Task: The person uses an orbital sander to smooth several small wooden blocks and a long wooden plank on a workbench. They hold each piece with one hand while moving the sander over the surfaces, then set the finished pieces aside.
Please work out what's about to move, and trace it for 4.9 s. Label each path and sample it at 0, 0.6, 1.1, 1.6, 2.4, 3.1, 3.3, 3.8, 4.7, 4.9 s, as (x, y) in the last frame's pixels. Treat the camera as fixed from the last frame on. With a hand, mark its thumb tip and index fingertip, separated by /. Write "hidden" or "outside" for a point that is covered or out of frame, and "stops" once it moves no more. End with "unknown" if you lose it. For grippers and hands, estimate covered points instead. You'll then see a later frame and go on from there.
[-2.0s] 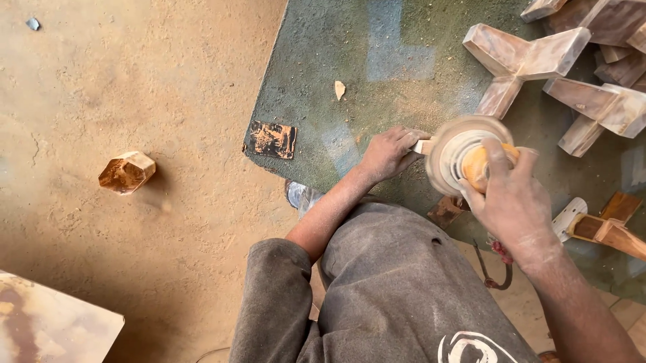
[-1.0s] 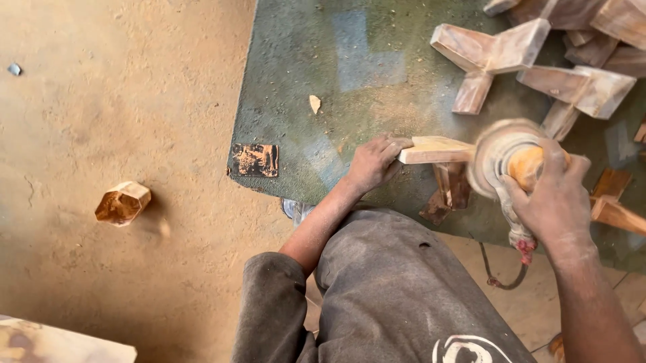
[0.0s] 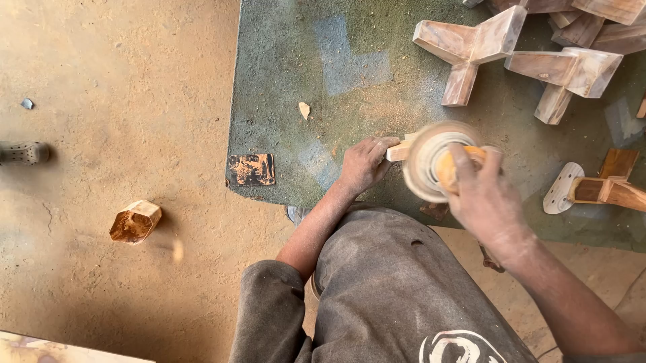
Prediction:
orange and grey orbital sander: (448, 164) (533, 191) (438, 169) (514, 169) (484, 213) (447, 182) (470, 179) (431, 181) (455, 177) (423, 177)
three-pronged wooden block: (402, 151) (426, 165) (391, 161) (424, 158) (407, 172) (408, 187) (413, 181) (408, 216) (409, 182) (403, 213)
left hand: (394, 156)/(397, 140) (377, 172)/(384, 156) (382, 165)/(387, 150) (372, 166)/(377, 147) (380, 165)/(392, 148) (408, 169)/(418, 152) (406, 171)/(420, 153) (410, 178)/(407, 168) (399, 169)/(417, 153) (401, 179)/(401, 164)
right hand: (449, 194)/(462, 148) (519, 207)/(568, 183) (430, 195)/(455, 153) (501, 185)/(543, 145) (470, 225)/(510, 209) (437, 205)/(469, 160) (457, 197)/(496, 155) (421, 206)/(444, 163) (439, 196)/(481, 165) (419, 204)/(442, 166)

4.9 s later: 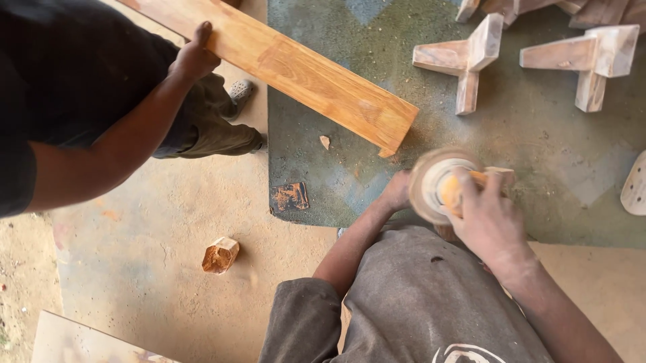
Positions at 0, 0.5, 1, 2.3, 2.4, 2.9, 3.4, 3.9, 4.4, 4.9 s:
orange and grey orbital sander: (449, 188) (491, 192) (525, 187) (567, 193) (584, 211) (530, 272) (543, 267) (553, 308) (579, 306) outside
three-pronged wooden block: (445, 228) (441, 203) (447, 200) (454, 192) (447, 183) (511, 143) (559, 113) stops
long wooden plank: (262, 52) (262, 52) (262, 52) (262, 52) (262, 52) (262, 52) (277, 51) (348, 92) (417, 154) (441, 158)
left hand: (438, 194)/(437, 178) (432, 193)/(443, 172) (428, 193)/(440, 174) (428, 191)/(440, 168) (420, 188)/(432, 164) (487, 146)/(477, 122) (350, 142)/(351, 79) (380, 140)/(426, 106) (429, 194)/(485, 163) (457, 201)/(500, 155)
right hand: (450, 214)/(467, 174) (487, 218)/(518, 178) (513, 212)/(556, 168) (554, 204)/(598, 177) (566, 216)/(618, 194) (519, 265)/(564, 266) (531, 274)/(580, 257) (539, 305)/(599, 315) (558, 314)/(623, 321) (618, 347)/outside

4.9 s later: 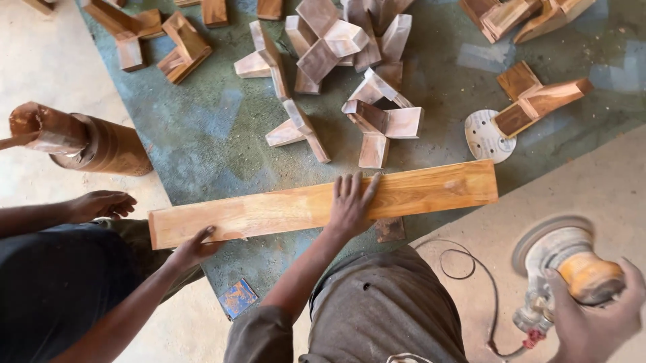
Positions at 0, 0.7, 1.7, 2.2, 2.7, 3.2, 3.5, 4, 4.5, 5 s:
orange and grey orbital sander: (567, 266) (432, 202) (466, 194) (441, 189) (474, 169) (487, 198) (471, 196) (450, 172) (428, 201) (430, 195)
long wooden plank: (323, 205) (325, 198) (322, 201) (323, 200) (314, 204) (314, 204) (313, 204) (285, 201) stops
left hand: (375, 223)/(377, 174) (353, 222)/(336, 173) (349, 226)/(334, 177) (348, 225)/(334, 177) (348, 227)/(335, 179) (347, 226)/(335, 177) (351, 237)/(337, 182) (364, 221)/(346, 172) (364, 218)/(348, 168) (369, 215)/(353, 166)
right hand: (546, 280)/(606, 278) (433, 221)/(439, 185) (452, 204)/(485, 183) (440, 206)/(455, 169) (468, 199)/(486, 164) (477, 205)/(490, 167) (461, 207)/(478, 166) (448, 197)/(470, 155) (428, 215)/(441, 170) (427, 206)/(438, 167)

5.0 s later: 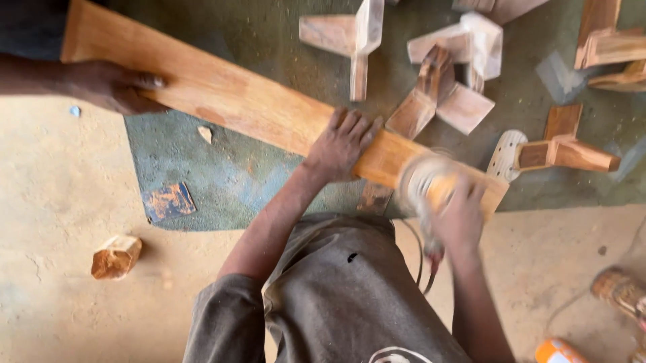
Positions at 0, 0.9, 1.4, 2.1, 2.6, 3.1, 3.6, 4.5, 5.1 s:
orange and grey orbital sander: (431, 189) (496, 211) (421, 192) (508, 202) (416, 185) (402, 188) (456, 189) (432, 171) (434, 163)
long wooden plank: (288, 118) (294, 125) (300, 134) (294, 132) (296, 127) (298, 126) (308, 129) (316, 129) (321, 129)
left hand: (358, 175)/(375, 116) (365, 182)/(381, 122) (350, 185)/(370, 122) (354, 188)/(368, 126) (337, 175)/(359, 113) (296, 153)/(293, 87) (303, 160)/(301, 89) unknown
right hand: (422, 197)/(458, 167) (486, 210)/(530, 198) (409, 208)/(443, 187) (497, 204)/(545, 195) (405, 206)/(438, 174) (406, 213)/(416, 175) (446, 210)/(472, 177) (428, 198)/(446, 157) (428, 191)/(454, 151)

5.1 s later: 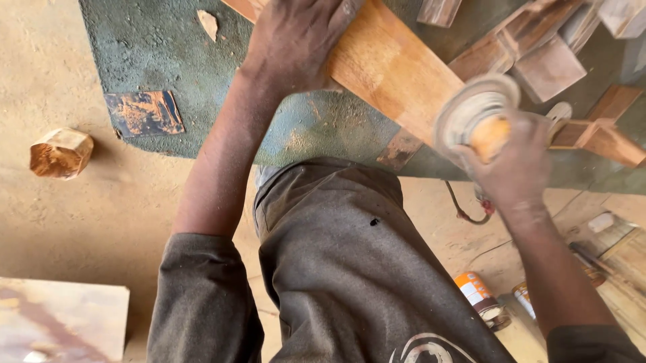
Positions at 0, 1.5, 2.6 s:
orange and grey orbital sander: (479, 123) (443, 135) (345, 46)
long wooden plank: (363, 48) (345, 39) hidden
left hand: (344, 89)/outside (303, 69)/outside unknown
right hand: (459, 152)/(509, 116) (435, 157)/(460, 122) (350, 82)/(353, 13)

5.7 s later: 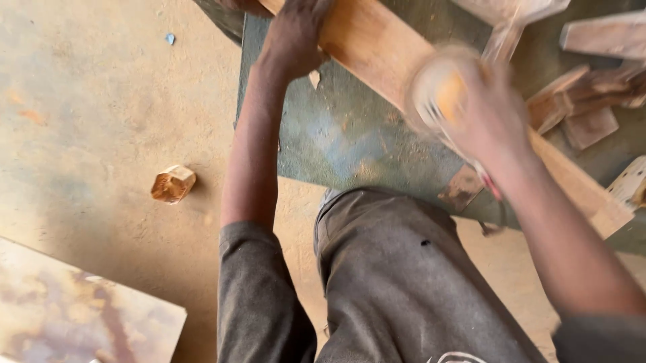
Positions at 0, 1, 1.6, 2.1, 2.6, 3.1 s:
orange and grey orbital sander: (446, 93) (369, 30) (497, 146) (386, 18) (434, 62) (435, 75)
long wooden plank: (409, 71) (401, 81) (412, 85) (410, 77) (411, 74) (406, 56)
left hand: (327, 52)/outside (326, 58)/outside (319, 53)/outside (326, 52)/outside (325, 52)/outside (334, 32)/outside
right hand: (437, 118)/(457, 54) (367, 65)/outside (483, 172)/(522, 119) (382, 55)/outside (431, 100)/(456, 43) (432, 103)/(465, 34)

